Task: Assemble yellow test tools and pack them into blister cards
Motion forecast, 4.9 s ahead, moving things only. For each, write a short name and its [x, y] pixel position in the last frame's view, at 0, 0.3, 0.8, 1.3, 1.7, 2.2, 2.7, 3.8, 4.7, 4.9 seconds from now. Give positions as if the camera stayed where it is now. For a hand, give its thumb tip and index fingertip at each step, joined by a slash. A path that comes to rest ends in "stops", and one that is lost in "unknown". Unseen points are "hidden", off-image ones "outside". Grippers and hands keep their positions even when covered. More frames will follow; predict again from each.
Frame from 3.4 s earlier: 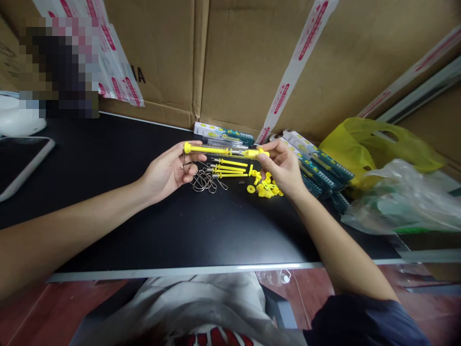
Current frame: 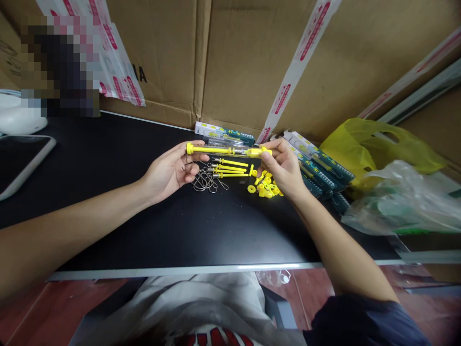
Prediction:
yellow spring scale with clear tube: [229, 151] [228, 151] [227, 153] [225, 154] [226, 155] [226, 154] [227, 152] [225, 156] [218, 176] [216, 182]
left hand: [188, 147]/[203, 144] [187, 146]/[202, 144] [188, 149]/[202, 147] [188, 151]/[201, 149] [188, 152]/[202, 150] [189, 150]/[202, 148] [190, 148]/[202, 147] [190, 153]/[202, 151] [209, 165]/[212, 177] [216, 180]/[216, 186]
right hand: [262, 153]/[263, 151] [263, 153]/[264, 152] [260, 156]/[263, 154] [257, 157]/[261, 154] [257, 157]/[259, 154] [259, 156]/[262, 154] [260, 154]/[261, 152] [256, 157]/[259, 154] [252, 162]/[250, 160] [249, 166]/[247, 164]

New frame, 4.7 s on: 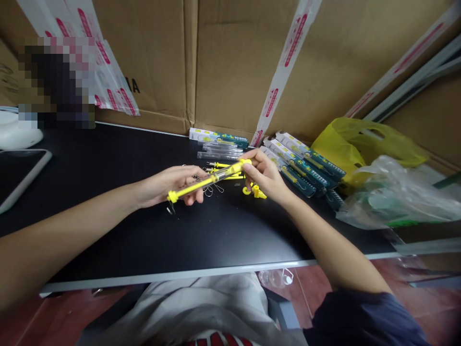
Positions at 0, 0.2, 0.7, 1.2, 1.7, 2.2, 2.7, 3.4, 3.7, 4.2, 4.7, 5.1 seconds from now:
yellow spring scale with clear tube: [211, 180] [210, 185] [203, 190] [191, 173] [186, 169] [182, 171] [187, 180] [192, 193] [191, 200] [189, 205] [183, 212] [184, 205]
metal wire hanging loop: hidden hidden hidden hidden hidden [211, 163] [211, 183] [223, 176] [223, 178] [221, 178] [217, 180] [222, 176]
left hand: [202, 169]/[206, 181] [209, 184]/[210, 189] [212, 183]/[215, 186] [194, 163]/[199, 166] [190, 156]/[199, 158] [199, 163]/[197, 160] [207, 178]/[203, 172] [212, 179]/[213, 183] [212, 187]/[215, 182] [213, 191]/[213, 191] [214, 185]/[204, 196] [210, 174]/[206, 187]
right hand: [243, 164]/[242, 162] [240, 168]/[239, 166] [239, 167]/[231, 162] [212, 192]/[210, 190] [194, 190]/[198, 191] [214, 160]/[221, 164] [214, 178]/[225, 179] [225, 173]/[232, 184] [225, 174]/[236, 186] [225, 174]/[238, 184] [219, 180]/[230, 189] [209, 184]/[216, 187]

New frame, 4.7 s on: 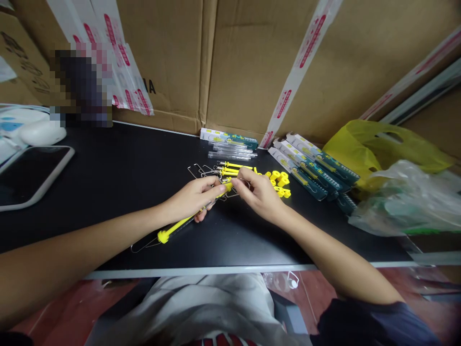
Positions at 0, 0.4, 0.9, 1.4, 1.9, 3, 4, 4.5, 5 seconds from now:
yellow spring scale with clear tube: [197, 210] [198, 204] [201, 207] [200, 208] [197, 207] [199, 206] [206, 200] [210, 195] [214, 193]
metal wire hanging loop: [230, 181] [236, 176] [237, 167] [236, 167] [235, 165] [233, 168] [246, 173] [246, 179] hidden
left hand: [227, 186]/[217, 196] [224, 175]/[219, 187] [228, 176]/[221, 189] [222, 174]/[219, 197] [221, 173]/[222, 192] [222, 176]/[222, 197] [229, 187]/[230, 190] [228, 191]/[232, 187] [225, 186]/[224, 177]
right hand: [232, 181]/[243, 190] [224, 184]/[229, 188] [225, 181]/[231, 189] [225, 181]/[233, 189] [227, 182]/[231, 191] [229, 184]/[235, 196] [235, 183]/[232, 178] [235, 186]/[232, 174] [232, 182]/[225, 176]

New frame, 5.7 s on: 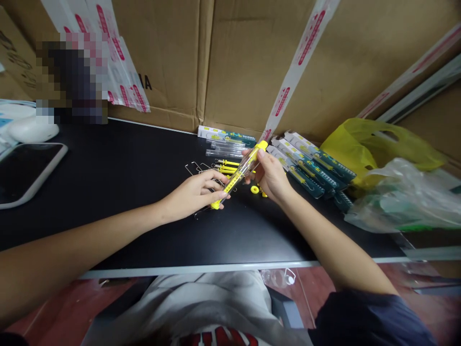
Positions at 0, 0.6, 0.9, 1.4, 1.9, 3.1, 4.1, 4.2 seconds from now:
yellow spring scale with clear tube: [239, 174] [252, 167] [253, 167] [274, 154] [256, 163] [258, 158] [252, 160] [252, 160]
left hand: [229, 195]/[227, 185] [227, 209]/[229, 192] [226, 211]/[229, 200] [228, 210]/[222, 213] [226, 199]/[221, 202] [221, 195]/[205, 201] [223, 190]/[213, 198] [222, 190]/[212, 198]
right hand: [257, 149]/[241, 155] [273, 138]/[256, 145] [275, 137]/[256, 144] [304, 121]/[282, 131] [281, 136]/[262, 141] [280, 134]/[269, 142] [273, 140]/[266, 148] [273, 141]/[266, 149]

